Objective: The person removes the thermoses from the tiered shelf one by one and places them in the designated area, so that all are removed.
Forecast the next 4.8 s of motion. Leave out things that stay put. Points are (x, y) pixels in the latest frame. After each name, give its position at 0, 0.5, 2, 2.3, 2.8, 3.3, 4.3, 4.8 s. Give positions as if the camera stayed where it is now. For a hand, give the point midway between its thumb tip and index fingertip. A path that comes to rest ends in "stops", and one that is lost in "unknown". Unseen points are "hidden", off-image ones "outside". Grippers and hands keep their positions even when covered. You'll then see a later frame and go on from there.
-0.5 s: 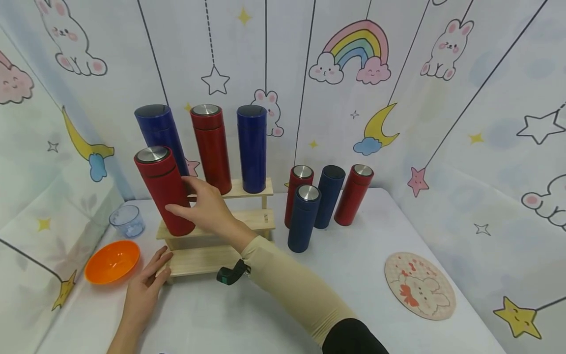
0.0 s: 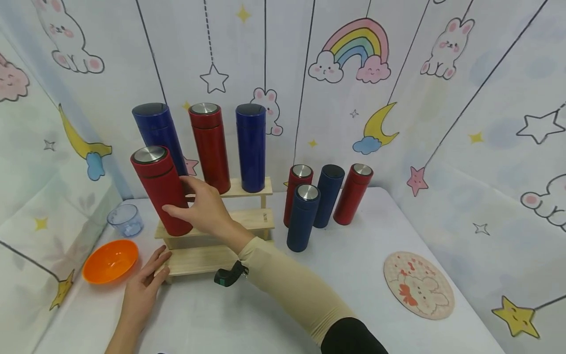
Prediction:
red thermos with silver lid: (163, 191) (162, 194) (188, 194) (194, 197) (215, 206) (235, 210) (267, 223) (284, 226)
right hand: (170, 193) (168, 198) (194, 199) (200, 203) (218, 210) (239, 214) (271, 227) (287, 231)

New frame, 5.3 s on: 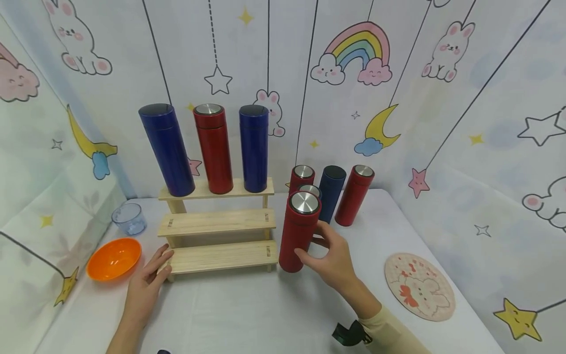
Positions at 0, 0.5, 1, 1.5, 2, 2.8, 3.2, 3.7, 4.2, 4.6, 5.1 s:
red thermos with silver lid: (298, 231) (316, 231) (334, 222) (337, 215) (337, 215) (338, 216) (340, 216) (341, 216) (340, 217) (333, 221) (333, 221)
right hand: (302, 235) (319, 235) (337, 224) (341, 220) (343, 219) (341, 219) (342, 220) (343, 220) (343, 220) (346, 212) (353, 195)

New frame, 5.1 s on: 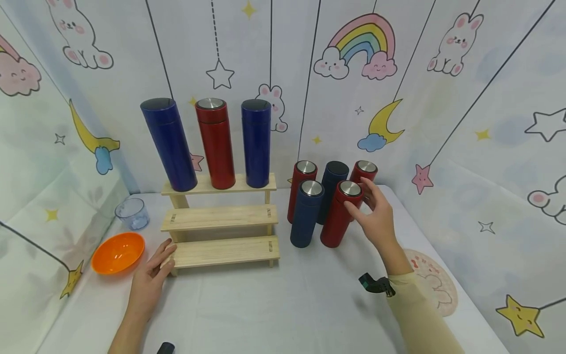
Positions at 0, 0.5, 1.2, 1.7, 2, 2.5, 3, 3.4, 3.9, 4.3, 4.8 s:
right hand: (356, 191) (355, 179) (336, 167) (315, 161) (300, 155) (280, 147) (265, 140) (260, 139) stops

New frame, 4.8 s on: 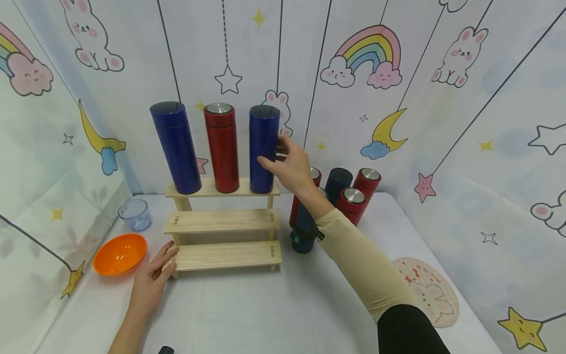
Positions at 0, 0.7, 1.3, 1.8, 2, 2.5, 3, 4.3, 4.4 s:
glossy blue thermos: (264, 149) (265, 152) (267, 155) (269, 163) (269, 166) (271, 176) (274, 185) (283, 210) (285, 212)
right hand: (266, 147) (268, 149) (268, 153) (272, 161) (273, 165) (275, 174) (279, 185) (288, 210) (289, 211)

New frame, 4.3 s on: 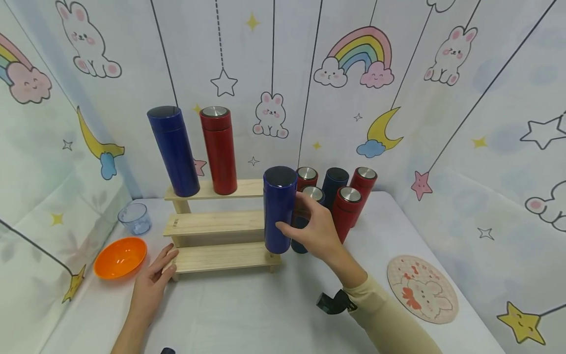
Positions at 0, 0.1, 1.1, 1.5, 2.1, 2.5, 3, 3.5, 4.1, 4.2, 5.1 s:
glossy blue thermos: (279, 209) (280, 211) (300, 216) (308, 220) (321, 224) (331, 224) (344, 225) (359, 226) (373, 221) stops
right hand: (284, 209) (285, 211) (305, 218) (314, 222) (327, 224) (339, 225) (351, 226) (366, 227) (378, 222) stops

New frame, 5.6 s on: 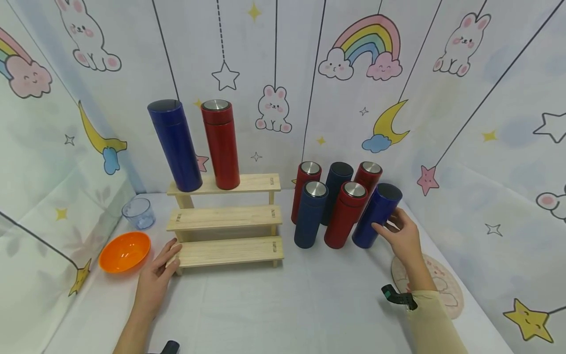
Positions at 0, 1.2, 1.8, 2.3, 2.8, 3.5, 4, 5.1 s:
right hand: (382, 214) (395, 199) (397, 179) (377, 168) (351, 155) (314, 150) (292, 147) (249, 143)

